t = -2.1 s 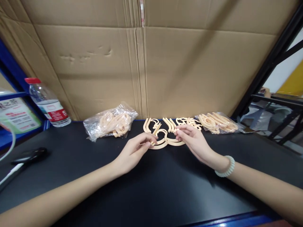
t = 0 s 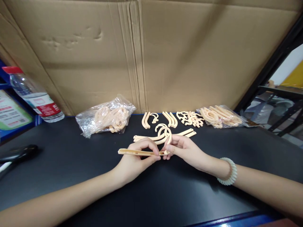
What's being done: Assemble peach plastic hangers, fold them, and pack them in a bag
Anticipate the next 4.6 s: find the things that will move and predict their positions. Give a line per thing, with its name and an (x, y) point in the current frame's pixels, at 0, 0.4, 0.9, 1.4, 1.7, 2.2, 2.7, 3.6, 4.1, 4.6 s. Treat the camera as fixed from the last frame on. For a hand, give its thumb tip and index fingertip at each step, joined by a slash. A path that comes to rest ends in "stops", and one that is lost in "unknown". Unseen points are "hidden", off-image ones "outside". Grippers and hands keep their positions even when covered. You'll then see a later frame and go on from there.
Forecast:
peach plastic hanger arm: (139, 153) (143, 151) (144, 146) (143, 143) (141, 141) (141, 141) (139, 140) (141, 143) (146, 142) (146, 140)
peach plastic hanger hook: (169, 137) (168, 138) (169, 139) (165, 137) (161, 130) (162, 130) (159, 131) (151, 144) (155, 141) (157, 137)
peach plastic hanger arm: (174, 119) (174, 119) (174, 119) (174, 119) (174, 119) (180, 116) (166, 119) (169, 130) (166, 134) (165, 133)
left hand: (161, 156)/(157, 158) (161, 156)/(158, 159) (164, 155)/(156, 158) (165, 154)/(158, 152) (162, 150)/(157, 147) (162, 151)/(156, 146) (162, 148)/(156, 146) (163, 154)/(159, 150) (163, 158)/(159, 153) (163, 156)/(157, 153)
right hand: (164, 146)/(165, 150) (161, 150)/(165, 152) (161, 149)/(166, 151) (162, 146)/(167, 148) (183, 122)/(175, 123) (181, 119)/(179, 122) (178, 126)/(174, 125) (165, 146)/(164, 144) (163, 151)/(167, 151) (161, 154)/(166, 151)

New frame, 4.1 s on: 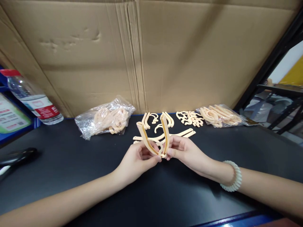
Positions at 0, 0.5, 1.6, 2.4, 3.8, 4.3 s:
peach plastic hanger arm: (146, 143) (146, 141) (160, 154) (156, 150) (155, 144) (155, 143)
peach plastic hanger hook: (156, 142) (157, 137) (167, 141) (166, 133) (165, 128) (165, 128)
peach plastic hanger arm: (167, 135) (165, 134) (186, 147) (181, 146) (178, 140) (178, 140)
left hand: (164, 158)/(159, 153) (164, 157)/(157, 153) (154, 157)/(159, 150) (151, 151)/(156, 153) stops
right hand: (164, 152)/(167, 151) (162, 154)/(166, 151) (183, 130)/(181, 128) (183, 146)/(184, 145) (181, 139)/(179, 140) (182, 140)/(180, 140)

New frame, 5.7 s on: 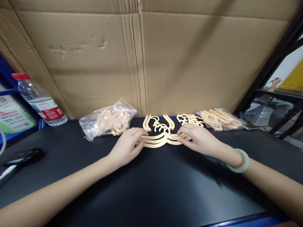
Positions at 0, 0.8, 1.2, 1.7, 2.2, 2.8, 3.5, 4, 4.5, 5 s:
peach plastic hanger arm: (147, 123) (141, 123) (143, 124) (157, 134) (145, 142) (141, 148) (142, 153) (143, 153) (144, 145) (139, 143)
peach plastic hanger hook: (156, 118) (156, 118) (165, 110) (172, 136) (174, 133) (173, 144) (170, 141) (170, 141) (171, 138) (162, 131)
left hand: (144, 139)/(148, 137) (136, 134)/(143, 135) (140, 128)/(145, 126) (160, 148)/(157, 139) (161, 152)/(156, 151) (161, 153)/(157, 153) (162, 155)/(160, 160) (162, 157)/(160, 161) (161, 151)/(154, 142) (162, 150)/(158, 145)
right hand: (180, 137)/(179, 138) (155, 121)/(156, 120) (170, 108)/(168, 109) (176, 133)/(174, 133) (170, 145)/(176, 131) (165, 153)/(168, 152) (165, 151)/(164, 150) (163, 152)/(166, 151) (163, 148)/(167, 151) (177, 123)/(170, 123)

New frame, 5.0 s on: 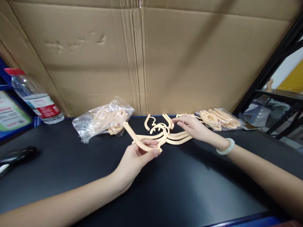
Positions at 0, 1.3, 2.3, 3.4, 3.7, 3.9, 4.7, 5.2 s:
peach plastic hanger arm: (138, 142) (136, 146) (139, 149) (140, 151) (146, 158) (148, 155) (152, 149) (150, 146)
peach plastic hanger hook: (162, 130) (155, 142) (153, 153) (165, 142) (168, 144) (167, 141) (165, 134) (163, 131)
peach plastic hanger arm: (171, 121) (172, 121) (171, 140) (176, 152) (176, 163) (177, 156) (177, 146) (176, 144)
left hand: (162, 150)/(157, 145) (163, 155)/(159, 152) (163, 164)/(161, 159) (139, 136)/(130, 122) (150, 153)/(155, 150) (152, 159)/(156, 162) (149, 150)/(154, 144) (148, 146)/(154, 142)
right hand: (177, 123)/(170, 122) (173, 136)/(174, 133) (165, 159)/(163, 159) (192, 118)/(194, 123) (175, 166)/(175, 159) (178, 157)/(182, 158) (177, 147)/(173, 139) (177, 144)/(171, 136)

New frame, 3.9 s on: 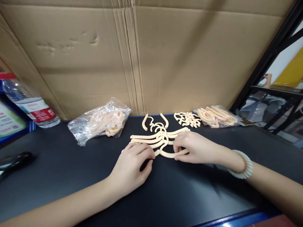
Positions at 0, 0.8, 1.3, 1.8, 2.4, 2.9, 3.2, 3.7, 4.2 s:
peach plastic hanger arm: (146, 156) (150, 149) (148, 147) (148, 146) (148, 146) (147, 145) (147, 145) (144, 144) (144, 144)
peach plastic hanger hook: (164, 140) (162, 134) (161, 131) stops
peach plastic hanger arm: (175, 155) (175, 145) (174, 143) (174, 143) (176, 142) (175, 143) (176, 144) stops
left hand: (149, 159)/(154, 162) (146, 151)/(152, 144) (145, 146)/(152, 142) (144, 146)/(151, 142) (143, 146)/(150, 141) (143, 146)/(150, 142) (143, 146)/(149, 142) (147, 121)/(144, 118) (144, 121)/(141, 119)
right hand: (176, 156)/(180, 156) (174, 146)/(170, 138) (174, 143)/(169, 135) (176, 142)/(170, 137) (177, 142)/(171, 135) (177, 143)/(171, 136) (176, 137)/(174, 136) (151, 116)/(153, 113) (144, 109)/(145, 110)

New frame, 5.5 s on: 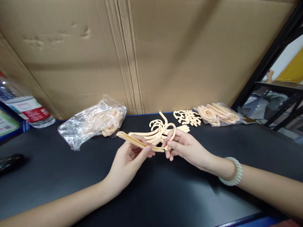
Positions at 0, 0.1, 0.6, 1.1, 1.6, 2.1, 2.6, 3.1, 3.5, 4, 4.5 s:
peach plastic hanger arm: (140, 143) (139, 144) (140, 149) (140, 152) (142, 151) (142, 153) (140, 148) (139, 148) (136, 147) stops
peach plastic hanger hook: (173, 132) (174, 132) (172, 134) (173, 133) (171, 135) (170, 136) (172, 137) (162, 139) (158, 139) (156, 139) (156, 143)
peach plastic hanger arm: (165, 118) (165, 118) (165, 118) (165, 118) (165, 118) (165, 118) (165, 118) (165, 118) (163, 117) (176, 114) (162, 133)
left hand: (151, 147)/(147, 146) (151, 146)/(146, 146) (153, 149)/(149, 150) (153, 151)/(149, 153) (153, 152)/(149, 154) (155, 154)/(150, 156) (158, 154)/(150, 154) (160, 154)/(149, 150) (158, 153)/(146, 149) (159, 156)/(145, 150) (160, 158)/(145, 153)
right hand: (165, 143)/(168, 142) (164, 147)/(167, 144) (164, 146)/(164, 148) (165, 145)/(168, 143) (164, 145)/(165, 147) (163, 147)/(167, 149) (161, 148)/(165, 150) (163, 143)/(164, 144) (169, 124)/(164, 126) (182, 109)/(179, 111) (170, 135)/(165, 133)

